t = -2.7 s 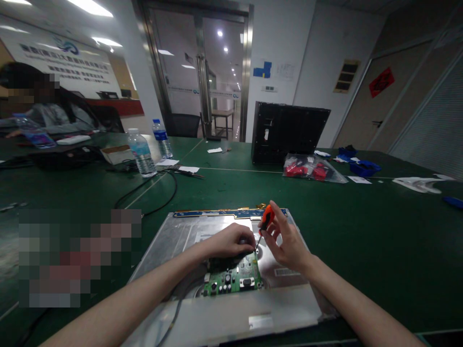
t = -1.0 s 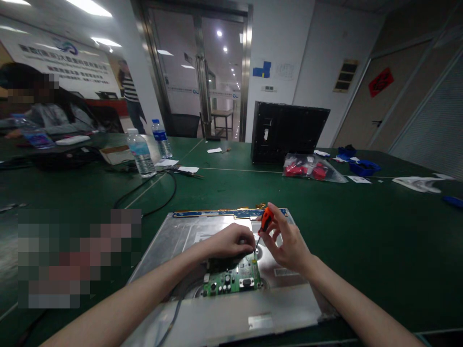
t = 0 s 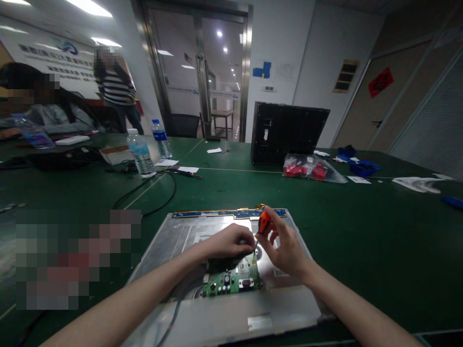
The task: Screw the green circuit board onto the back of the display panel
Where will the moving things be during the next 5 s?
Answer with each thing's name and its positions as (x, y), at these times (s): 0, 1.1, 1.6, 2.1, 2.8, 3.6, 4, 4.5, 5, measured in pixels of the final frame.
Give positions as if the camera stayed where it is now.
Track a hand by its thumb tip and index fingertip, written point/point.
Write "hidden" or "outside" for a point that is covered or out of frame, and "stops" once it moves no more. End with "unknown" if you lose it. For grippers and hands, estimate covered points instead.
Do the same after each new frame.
orange and black screwdriver: (263, 227) (256, 217) (263, 219) (265, 223) (266, 221) (264, 221) (264, 219) (263, 219) (267, 222)
right hand: (261, 235)/(266, 208) (251, 217)/(255, 201) (264, 219)/(264, 202) (258, 223)/(265, 207) (258, 219)/(268, 207) (261, 218)/(265, 207) (262, 220)/(266, 207) (266, 220)/(264, 207) (265, 220)/(271, 208)

